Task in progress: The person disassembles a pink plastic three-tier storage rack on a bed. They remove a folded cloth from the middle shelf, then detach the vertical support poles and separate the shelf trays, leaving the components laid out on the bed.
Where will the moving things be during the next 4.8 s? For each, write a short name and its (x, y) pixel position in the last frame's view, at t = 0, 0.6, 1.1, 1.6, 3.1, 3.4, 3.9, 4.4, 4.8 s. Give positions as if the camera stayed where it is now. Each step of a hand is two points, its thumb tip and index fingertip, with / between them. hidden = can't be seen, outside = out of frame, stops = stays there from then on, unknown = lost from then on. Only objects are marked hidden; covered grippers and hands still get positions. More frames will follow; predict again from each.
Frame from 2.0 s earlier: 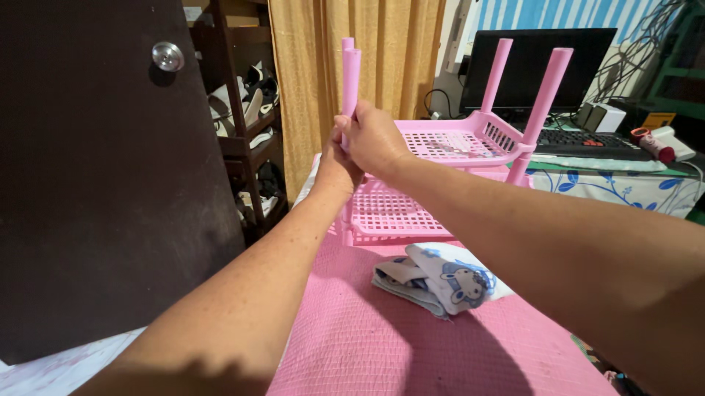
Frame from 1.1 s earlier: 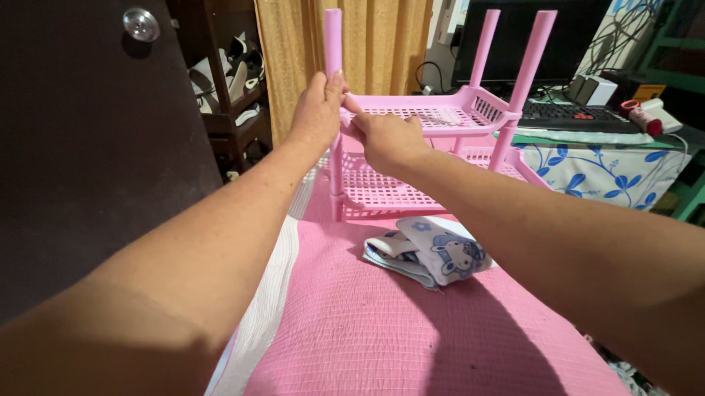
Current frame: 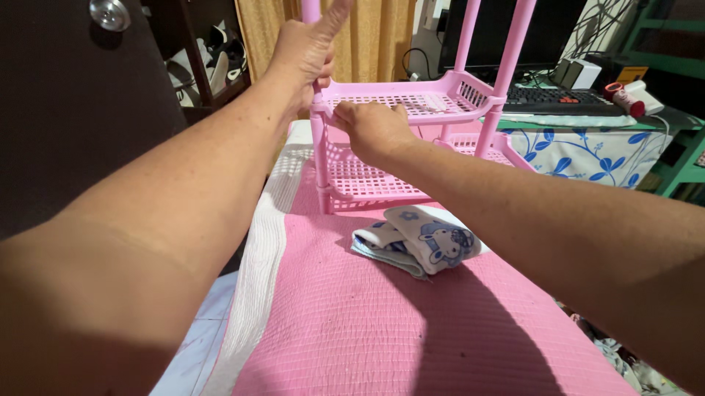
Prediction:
pink plastic tiered rack: (410, 137) (410, 139) (409, 139) (410, 141) (378, 142) stops
pink plastic pole: (314, 38) (315, 40) (313, 48) (292, 11) (495, 60) (486, 61) (503, 84) (495, 36) (500, 41)
pink plastic pole: (513, 44) (513, 44) (513, 44) (513, 44) (481, 54) (487, 45) (488, 53) (479, 55) (482, 72)
left hand: (342, 4)/(318, 45) outside/(320, 45) (312, 20)/(328, 37) outside (405, 135)/(410, 106) (446, 131)/(437, 131) stops
right hand: (337, 121)/(341, 125) (339, 123)/(339, 122) (342, 124)/(341, 123) (347, 129)/(342, 125) (453, 51)/(466, 62) (457, 60)/(469, 64) (464, 63)/(471, 67) (468, 22)/(478, 25) (465, 37)/(477, 49)

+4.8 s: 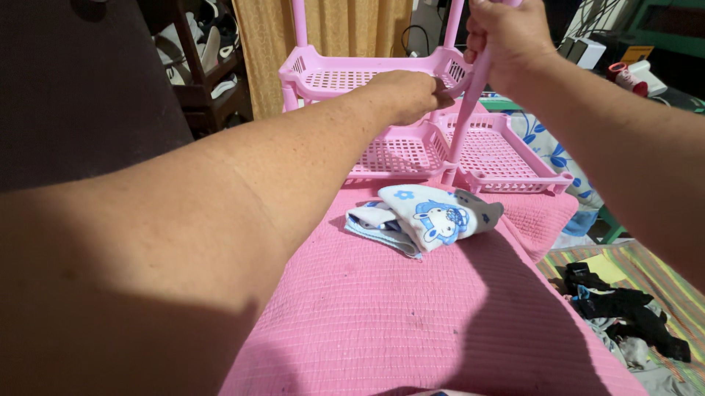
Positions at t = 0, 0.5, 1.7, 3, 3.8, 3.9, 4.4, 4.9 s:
pink plastic tiered rack: (377, 114) (374, 114) (364, 96) (354, 106) (366, 121) (369, 125) (372, 129) (372, 133)
pink plastic pole: (507, 6) hidden (508, 83) (512, 133) (567, 160) (548, 171) (531, 151) (495, 159)
pink plastic pole: (487, 38) (483, 28) (495, 77) (487, 139) (556, 154) (540, 165) (520, 149) (508, 150)
left hand: (450, 105)/(439, 103) (448, 103)/(439, 99) (383, 130)/(431, 116) (400, 166)/(426, 136) (391, 185)/(428, 163) (395, 190)/(427, 172) (405, 198)/(420, 190) (407, 199)/(421, 193)
right hand: (471, 1)/(483, 14) outside/(480, 22) (470, 62)/(472, 74) (461, 144)/(460, 141) (570, 106)/(562, 125) (551, 123)/(545, 136) (510, 125)/(513, 137) (541, 48)/(511, 81)

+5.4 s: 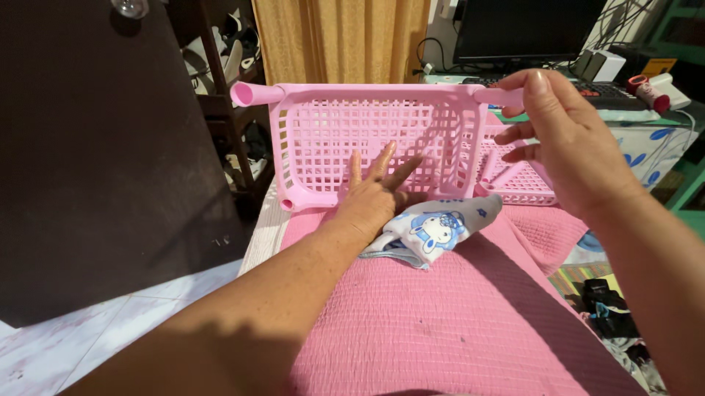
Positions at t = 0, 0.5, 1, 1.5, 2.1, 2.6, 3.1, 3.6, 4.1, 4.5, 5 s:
pink plastic tiered rack: (377, 146) (377, 143) (372, 153) (360, 145) (360, 141) (358, 144) (359, 138) stops
pink plastic pole: (509, 97) (490, 112) (507, 129) (511, 136) (486, 135) (498, 146) (485, 133) (503, 148) (498, 151) (491, 154) (523, 175)
left hand: (408, 209)/(424, 204) (411, 213)/(423, 201) (417, 162)/(435, 156) (430, 131)/(454, 98) (419, 133)/(439, 110) (425, 134)/(434, 116) (420, 126)/(437, 112) (420, 127)/(436, 112) (421, 133)/(436, 115) (418, 131)/(437, 113) (430, 143)/(434, 112)
right hand: (536, 74)/(501, 92) (537, 86)/(511, 97) (503, 116)/(492, 132) (471, 128)/(474, 127) (471, 150)/(453, 149) (477, 126)/(477, 115) (467, 151)/(453, 148) (470, 128)/(462, 120) (475, 134)/(451, 138) (461, 162)/(446, 154) (504, 157)/(488, 160)

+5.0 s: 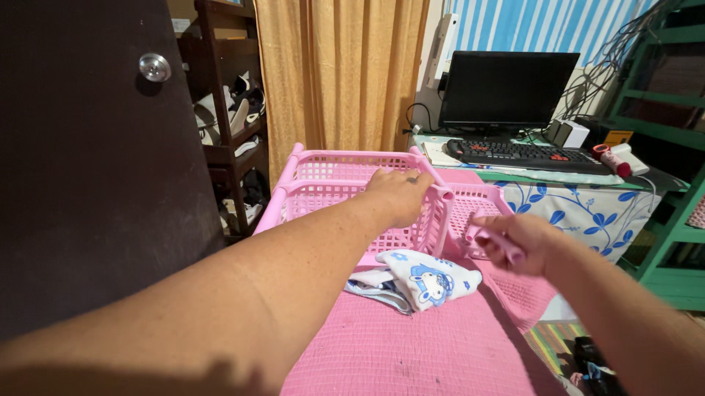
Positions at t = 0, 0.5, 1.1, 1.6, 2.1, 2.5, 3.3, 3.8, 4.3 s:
pink plastic tiered rack: (361, 200) (359, 202) (376, 207) (377, 208) (378, 204) (381, 204) (381, 205) (381, 205) (374, 202)
pink plastic pole: (270, 211) (270, 211) (270, 211) (290, 224) (291, 218) (291, 204) (413, 112) (486, 226) hidden
left hand: (422, 209)/(425, 184) (407, 188)/(415, 173) (332, 173)/(325, 161) (312, 189)/(305, 206) (307, 188)/(314, 201) (311, 173)/(327, 192) (399, 158)/(396, 175) (399, 201)/(394, 195) (437, 201)/(435, 199)
right hand: (487, 223)/(474, 224) (423, 179)/(416, 167) (407, 193)/(404, 173) (365, 188)/(370, 190) (362, 183)/(371, 184) (362, 183)/(372, 185) (414, 145)/(415, 140) (486, 196)/(485, 206) (436, 171)/(437, 177)

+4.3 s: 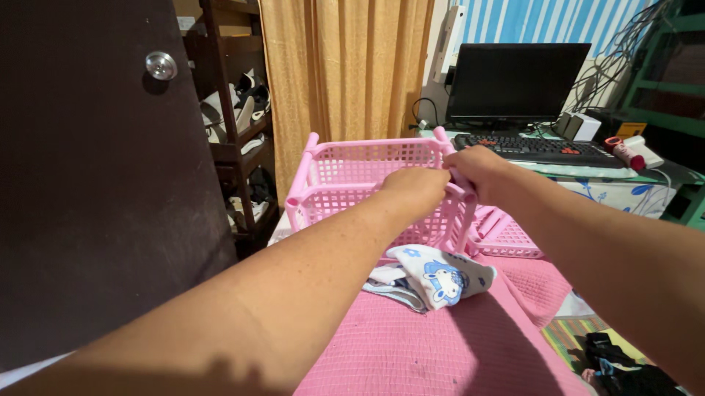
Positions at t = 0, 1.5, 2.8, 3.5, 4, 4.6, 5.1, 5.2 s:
left hand: (445, 193)/(443, 191) (319, 150)/(326, 166) (440, 197)/(431, 183) (441, 198)/(441, 200) (395, 200)/(393, 189) (286, 158)/(281, 160) (315, 221)/(328, 216) (322, 224)/(332, 219)
right hand: (443, 163)/(445, 169) (320, 194)/(322, 188) (444, 159)/(442, 168) (435, 164)/(441, 175) (442, 167)/(442, 179) (390, 171)/(391, 153) (392, 154)/(387, 150) (383, 152)/(378, 139)

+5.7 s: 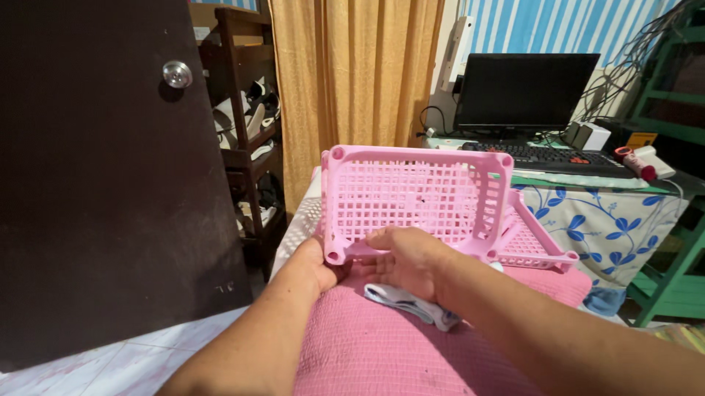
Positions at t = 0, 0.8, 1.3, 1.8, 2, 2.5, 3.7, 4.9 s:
pink plastic tiered rack: (414, 204) (417, 212) (382, 196) (379, 188) (375, 195) (382, 196) (385, 197) (382, 189)
left hand: (342, 229)/(348, 223) (315, 238)/(330, 225) (374, 217)/(401, 220) (424, 236)/(436, 244) (420, 242)/(430, 248) (421, 242)/(428, 250) (425, 241)/(432, 250) (430, 238)/(435, 237)
right hand: (369, 240)/(360, 247) (499, 217)/(494, 207) (455, 230)/(447, 236) (424, 227)/(412, 236) (416, 229)/(405, 238) (430, 252)/(422, 261) (434, 250)/(422, 256) (453, 227)/(442, 227)

